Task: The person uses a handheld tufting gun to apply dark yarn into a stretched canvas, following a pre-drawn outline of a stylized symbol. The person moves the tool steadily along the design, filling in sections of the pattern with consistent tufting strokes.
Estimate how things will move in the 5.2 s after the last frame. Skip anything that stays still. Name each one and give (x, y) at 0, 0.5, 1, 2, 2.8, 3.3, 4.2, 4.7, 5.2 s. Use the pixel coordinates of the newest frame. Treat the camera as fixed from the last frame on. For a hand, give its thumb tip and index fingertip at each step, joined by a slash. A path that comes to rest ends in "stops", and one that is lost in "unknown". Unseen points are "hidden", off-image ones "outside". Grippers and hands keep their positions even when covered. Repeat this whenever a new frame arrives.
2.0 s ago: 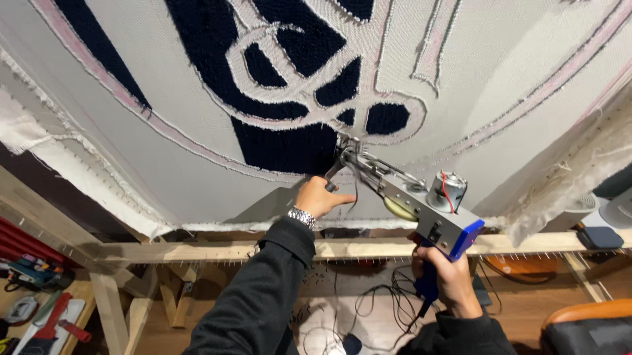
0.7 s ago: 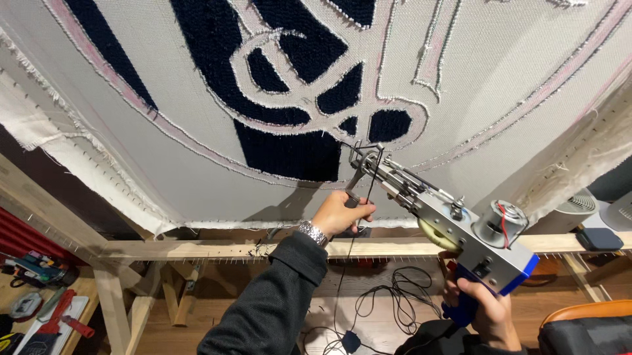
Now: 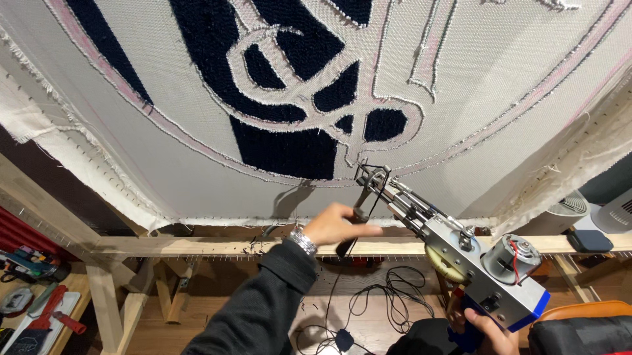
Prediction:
silver and blue tufting gun: (468, 262) (479, 266) (474, 267) (454, 259) (452, 258) (452, 256) (442, 230) (433, 220) (435, 222)
left hand: (380, 231)/(365, 234) (339, 145)/(332, 143) (325, 149)/(328, 151) (364, 229)/(361, 230) (355, 236)/(356, 237) (358, 238)/(345, 243) (363, 220)/(352, 212) (359, 213)/(347, 205) (352, 207)/(332, 219)
right hand: (466, 321)/(478, 305) (476, 313)/(469, 301) (470, 316)/(474, 294) (458, 310)/(447, 295) (458, 307)/(455, 302) (457, 305)/(455, 289) (446, 281)/(440, 274) (440, 268)/(435, 257) (443, 272)/(440, 265)

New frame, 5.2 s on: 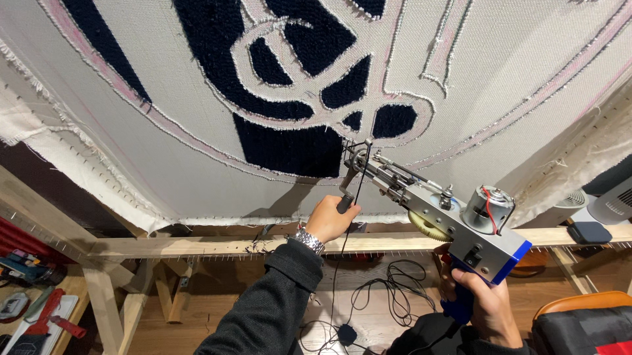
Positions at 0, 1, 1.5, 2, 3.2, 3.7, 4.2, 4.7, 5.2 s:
silver and blue tufting gun: (446, 221) (423, 198) (432, 212) (435, 213) (416, 194) (449, 227) (453, 241) (426, 244) (421, 241)
left hand: (359, 206)/(340, 219) (355, 191)/(350, 189) (359, 200)/(353, 193) (361, 203)/(354, 197) (352, 181)/(340, 168) (367, 207)/(370, 212) (374, 225)/(358, 232) (360, 229)/(352, 237) (358, 226)/(353, 230)
right hand: (455, 272)/(452, 264) (423, 241)/(413, 230) (435, 259)/(427, 249) (438, 262)/(429, 249) (414, 237)/(408, 229) (450, 276)/(450, 274) (456, 289)/(448, 277) (430, 287)/(420, 273) (427, 283)/(418, 271)

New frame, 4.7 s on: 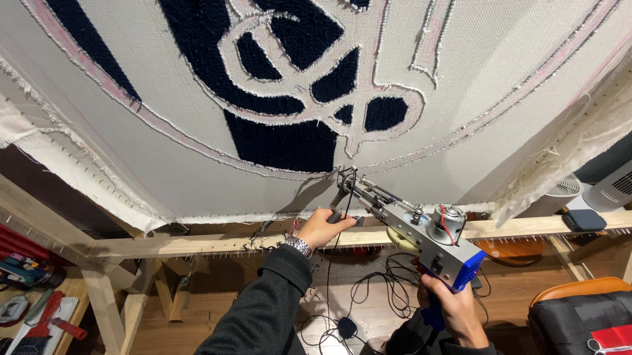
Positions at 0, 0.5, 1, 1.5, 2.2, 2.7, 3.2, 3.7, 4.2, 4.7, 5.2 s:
silver and blue tufting gun: (420, 234) (415, 231) (397, 208) (402, 208) (409, 197) (414, 190) (418, 182) (430, 193) (459, 226) (428, 228) (422, 226)
left hand: (354, 220)/(347, 229) (353, 218)/(348, 223) (342, 200)/(333, 202) (350, 202)/(325, 206) (352, 191)/(319, 193) (354, 182)/(317, 183) (355, 170)/(322, 176) (354, 177)/(351, 178) (368, 208)/(367, 216) (358, 220)/(353, 227) (357, 220)/(350, 227)
right hand: (425, 276)/(415, 262) (422, 272)/(413, 260) (399, 242)/(405, 241) (406, 245)/(409, 247) (412, 234)/(406, 234) (417, 227)/(409, 224) (419, 218)/(414, 218) (432, 235)/(427, 231) (462, 270)/(457, 269) (434, 271)/(428, 263) (430, 265)/(419, 254)

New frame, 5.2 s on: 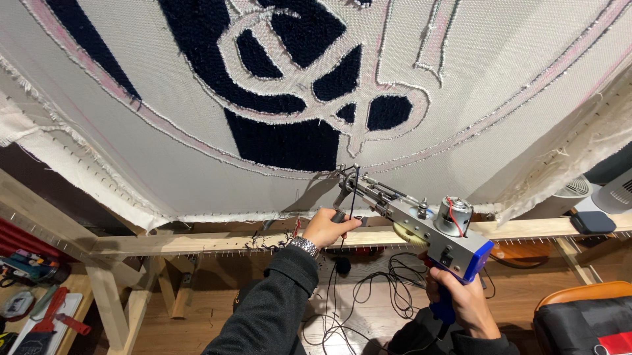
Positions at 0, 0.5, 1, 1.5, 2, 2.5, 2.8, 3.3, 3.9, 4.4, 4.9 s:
silver and blue tufting gun: (426, 229) (408, 211) (409, 208) (413, 206) (414, 202) (416, 196) (418, 192) (423, 185) (429, 188) (461, 221) (439, 229)
left hand: (359, 221)/(352, 229) (351, 205)/(343, 208) (354, 202)/(325, 192) (354, 201)/(328, 206) (353, 195)/(323, 199) (353, 187)/(323, 192) (355, 183)/(323, 168) (356, 175)/(319, 177) (344, 177)/(345, 179) (370, 199)/(364, 206) (362, 223)/(349, 229)
right hand: (433, 269)/(422, 256) (415, 248)/(413, 245) (415, 243)/(415, 244) (417, 241)/(416, 241) (419, 238)/(415, 233) (421, 231)/(413, 228) (422, 228)/(414, 223) (424, 223)/(418, 219) (430, 229)/(432, 234) (463, 263)/(453, 246) (445, 271)/(440, 258)

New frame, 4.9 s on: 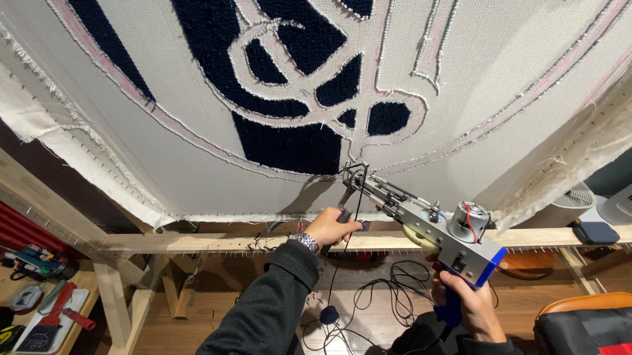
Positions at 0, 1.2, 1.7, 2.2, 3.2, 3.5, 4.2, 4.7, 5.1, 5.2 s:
silver and blue tufting gun: (436, 233) (427, 229) (406, 209) (411, 210) (419, 197) (424, 190) (442, 208) (458, 232) (430, 232) (429, 232)
left hand: (361, 225)/(349, 232) (360, 231)/(354, 234) (350, 206)/(341, 205) (355, 203)/(327, 206) (358, 187)/(325, 189) (360, 182)/(327, 183) (360, 188)/(358, 195) (370, 216)/(363, 225) (362, 225)/(352, 232) (361, 224)/(352, 232)
right hand: (442, 274)/(438, 262) (435, 269)/(427, 260) (406, 241)/(406, 243) (412, 244)/(412, 250) (421, 233)/(414, 233) (423, 229)/(420, 229) (444, 249)/(438, 244) (461, 277)/(457, 280) (437, 273)/(426, 261) (436, 272)/(426, 261)

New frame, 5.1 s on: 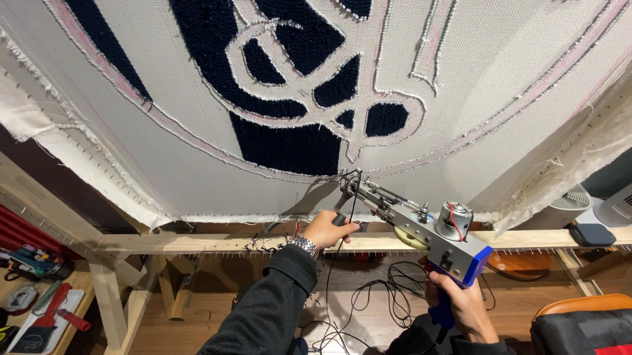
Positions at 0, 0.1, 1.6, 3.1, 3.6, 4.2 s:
silver and blue tufting gun: (426, 233) (425, 233) (409, 203) (428, 198) (459, 231) (432, 233)
left hand: (358, 225)/(349, 233) (357, 225)/(348, 232) (354, 198)/(325, 203) (357, 183)/(352, 181) (369, 208)/(368, 215) (361, 228)/(358, 233)
right hand: (433, 274)/(422, 262) (432, 273)/(422, 262) (415, 241)/(407, 238) (429, 240)/(424, 235) (460, 273)/(452, 266) (439, 275)/(426, 260)

